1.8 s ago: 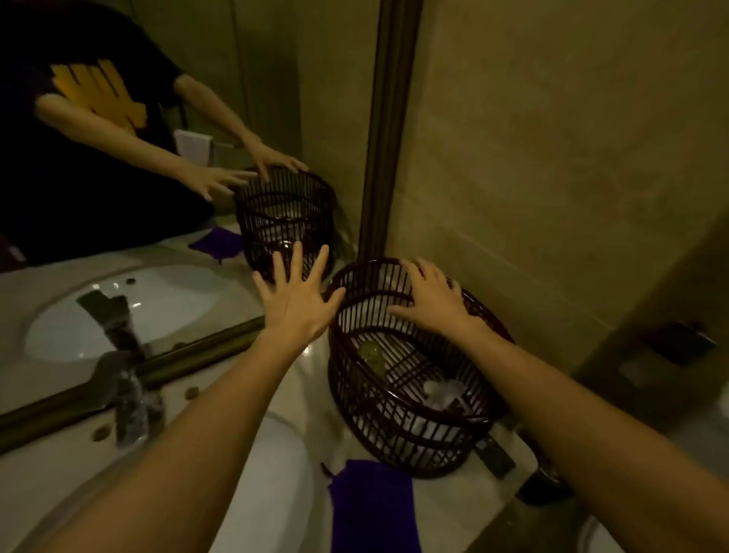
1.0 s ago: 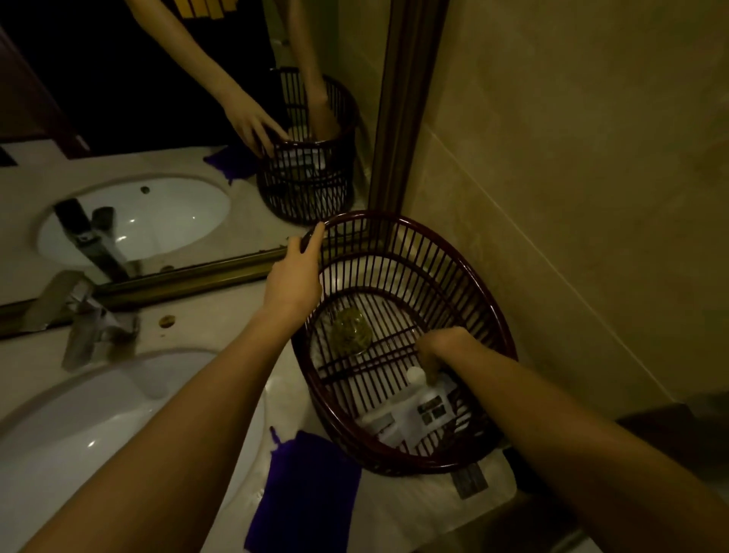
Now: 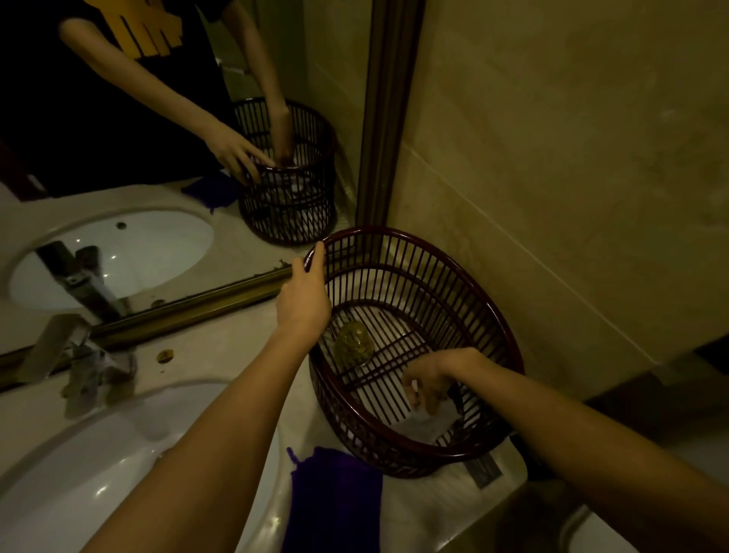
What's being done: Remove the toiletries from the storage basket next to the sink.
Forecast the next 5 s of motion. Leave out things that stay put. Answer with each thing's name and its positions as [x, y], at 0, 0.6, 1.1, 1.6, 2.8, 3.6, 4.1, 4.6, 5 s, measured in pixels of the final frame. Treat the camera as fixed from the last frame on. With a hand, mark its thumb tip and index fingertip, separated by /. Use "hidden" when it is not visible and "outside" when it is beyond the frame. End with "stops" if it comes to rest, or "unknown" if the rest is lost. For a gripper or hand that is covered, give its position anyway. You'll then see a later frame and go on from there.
long white wrapped comb: [424, 424] [401, 282] [342, 314] [343, 314] stops
long white wrapped toothbrush: hidden [422, 406] [422, 406] [422, 406] [351, 319] stops
small white sachet with dark label: [436, 411] [436, 411] [436, 411] [436, 411] [436, 411] [441, 430] [407, 312] [346, 311] [342, 308]
left hand: [313, 296]/[316, 240] [332, 250]/[324, 243] [332, 273]/[338, 286] [340, 285]/[351, 286] [350, 292]/[355, 278] [347, 290]/[352, 278] [344, 283]/[352, 277] [355, 285]/[364, 284] [350, 294]/[356, 286]
right hand: [432, 414]/[419, 406] [436, 290]/[421, 286] [421, 329]/[415, 331] [444, 384]/[445, 378] [413, 329]/[414, 328] [442, 401]/[431, 369] [418, 308]/[420, 309] [350, 305]/[362, 312] [415, 354]/[416, 344]

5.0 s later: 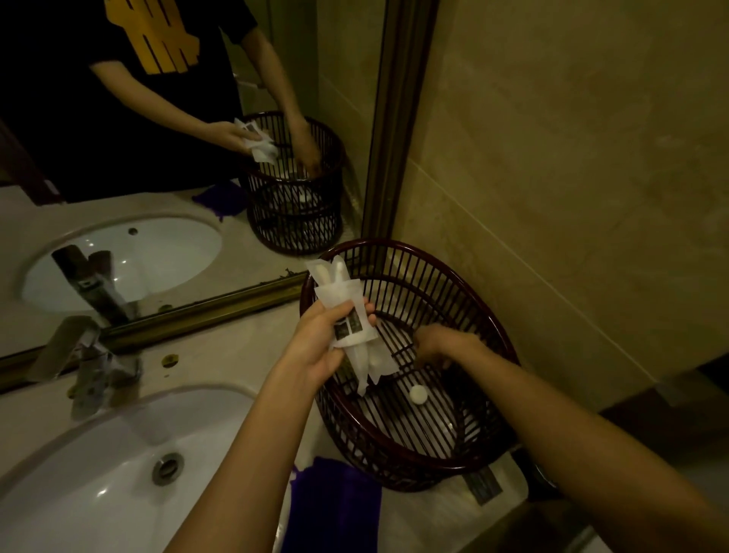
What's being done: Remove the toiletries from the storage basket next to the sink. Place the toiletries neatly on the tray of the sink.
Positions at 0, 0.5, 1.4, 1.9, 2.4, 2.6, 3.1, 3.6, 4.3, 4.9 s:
yellow translucent cup: hidden hidden hidden hidden [345, 340] [345, 339] [371, 298] [266, 272] outside outside
long white wrapped comb: [351, 322] [349, 323] [350, 327] [319, 314] [302, 324] [301, 322] [277, 331] [157, 372] outside outside
long white wrapped toothbrush: [353, 327] [352, 327] [353, 330] [320, 318] [305, 330] [304, 327] [280, 336] [164, 377] outside outside
small white sachet with dark label: [346, 318] [343, 316] [345, 322] [312, 307] [298, 317] [295, 316] [260, 328] [119, 386] outside outside
small round white soap: [418, 395] [419, 394] [338, 300] [309, 300] [294, 313] [292, 311] [262, 319] [134, 365] outside outside
left hand: [354, 305]/[360, 296] [348, 292]/[355, 291] [323, 280]/[356, 278] [319, 293]/[327, 285] [303, 306]/[313, 297] [304, 306]/[313, 297] [279, 313]/[295, 304] [164, 349]/[183, 329] outside outside
right hand: [417, 365]/[418, 356] [424, 400]/[416, 394] [334, 310]/[343, 289] [376, 287]/[379, 277] [348, 364]/[340, 328] [346, 364]/[343, 332] [356, 301]/[374, 277] [249, 274]/[272, 217] outside outside

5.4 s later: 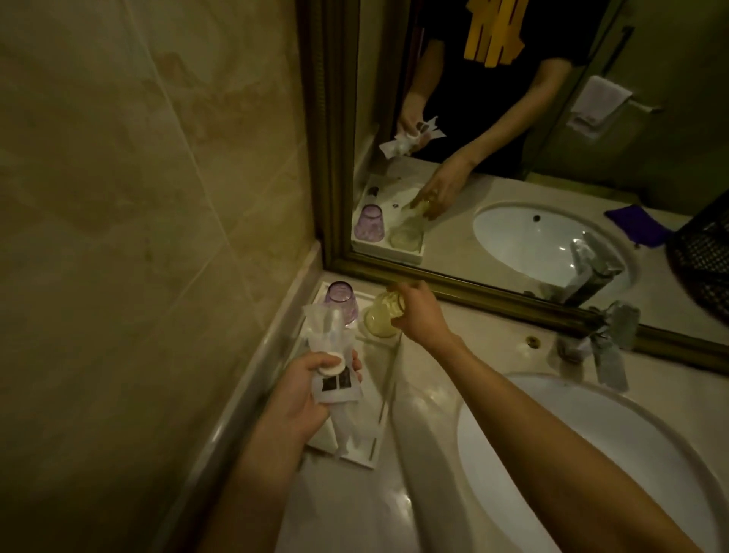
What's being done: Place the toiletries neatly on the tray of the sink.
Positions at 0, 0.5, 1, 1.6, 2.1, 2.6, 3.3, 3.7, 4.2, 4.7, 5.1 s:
long white wrapped comb: [334, 376] [335, 376] [351, 378] [320, 373] [321, 368] [314, 378] [314, 377] [319, 376] [309, 373] [291, 392] [308, 392]
long white wrapped toothbrush: [339, 381] [338, 381] [355, 382] [326, 377] [326, 375] [323, 381] [322, 380] [330, 383] [326, 384] [344, 398] [343, 395]
small white sachet with dark label: [335, 375] [334, 374] [352, 375] [321, 372] [327, 370] [370, 365] [373, 377] stops
small round white soap: [331, 365] [330, 364] [347, 361] [378, 374] [369, 424] [364, 433] stops
left hand: [341, 365]/[356, 349] [339, 360]/[350, 348] [337, 331]/[364, 330] [321, 351]/[337, 349] [337, 360]/[337, 343] [328, 358]/[337, 357] [322, 368]/[328, 354] [334, 369]/[341, 352] [329, 371]/[332, 359] [288, 373]/[305, 366] [310, 385]/[317, 369]
right hand: [395, 324]/[391, 289] [383, 319]/[374, 298] [349, 350]/[354, 335] [375, 381]/[383, 371] [364, 416]/[366, 415] [374, 371]/[379, 387] [377, 371]/[394, 389] [331, 396]/[354, 423] [322, 408]/[327, 414] [351, 417]/[348, 432] [352, 404]/[354, 420]

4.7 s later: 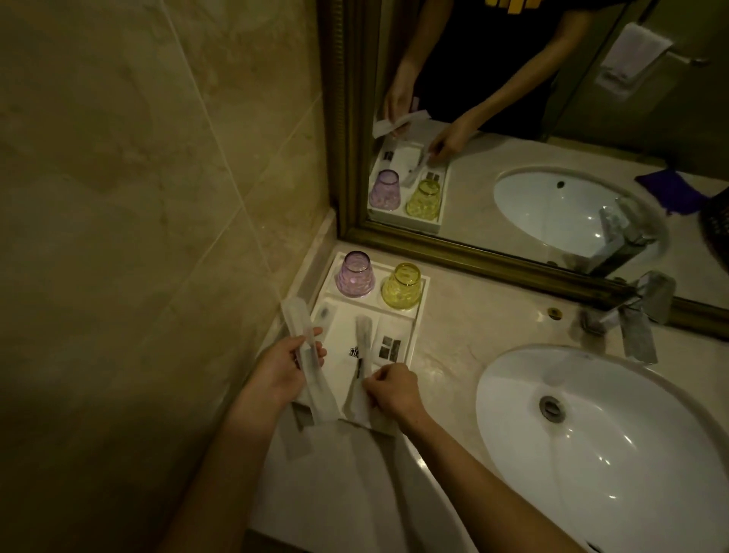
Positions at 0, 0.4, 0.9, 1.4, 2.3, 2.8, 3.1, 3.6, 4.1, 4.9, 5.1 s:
long white wrapped comb: [310, 360] [326, 361] [343, 347] [341, 344] [340, 356] stops
long white wrapped toothbrush: [361, 367] [361, 364] [357, 363] [362, 363] [363, 369] [363, 368] [365, 366] [365, 360] [369, 354] [361, 364] [361, 364]
left hand: [306, 341]/[323, 335] [329, 354]/[335, 338] [340, 351]/[338, 335] [336, 376]/[339, 349] [337, 427]/[342, 396] [321, 432]/[330, 401] [339, 408]/[337, 394] [361, 390]/[365, 379] [359, 398]/[381, 377] [356, 434]/[359, 404] [359, 449]/[357, 425]
right hand: [370, 386]/[367, 400] [370, 372]/[373, 388] [394, 386]/[394, 402] [363, 396]/[362, 369] [365, 366]/[349, 338] [364, 353]/[349, 333] [382, 337]/[372, 310] [418, 346]/[405, 326] [377, 336]/[377, 335] [377, 345]/[379, 353] [383, 340]/[381, 350]

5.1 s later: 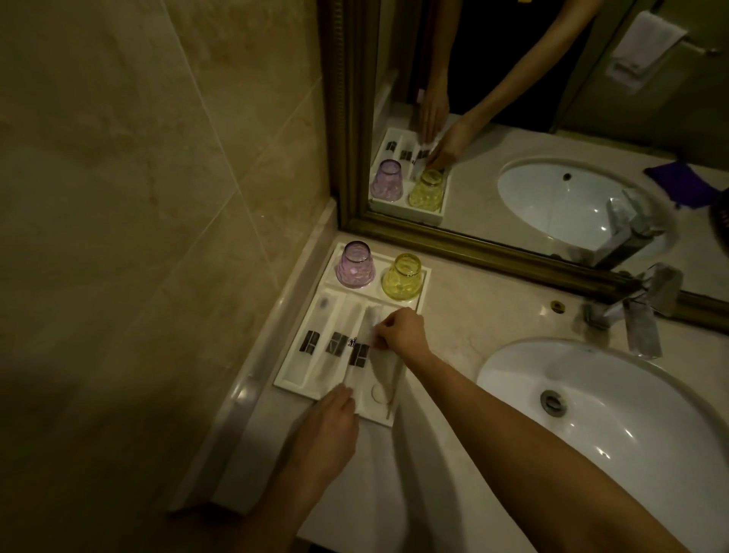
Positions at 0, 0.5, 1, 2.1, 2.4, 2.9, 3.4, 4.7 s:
left hand: [356, 439]/[355, 416] [349, 436]/[348, 410] [349, 433]/[347, 413] [336, 404]/[338, 376] [341, 405]/[333, 373] [341, 393]/[331, 360] [345, 397]/[344, 365] [362, 392]/[368, 372]
right hand: [383, 331]/[380, 341] [384, 341]/[370, 335] [417, 328]/[414, 316] [392, 343]/[393, 329] [364, 355]/[366, 328] [352, 365]/[361, 336] [409, 333]/[413, 316] [405, 313]/[404, 287]

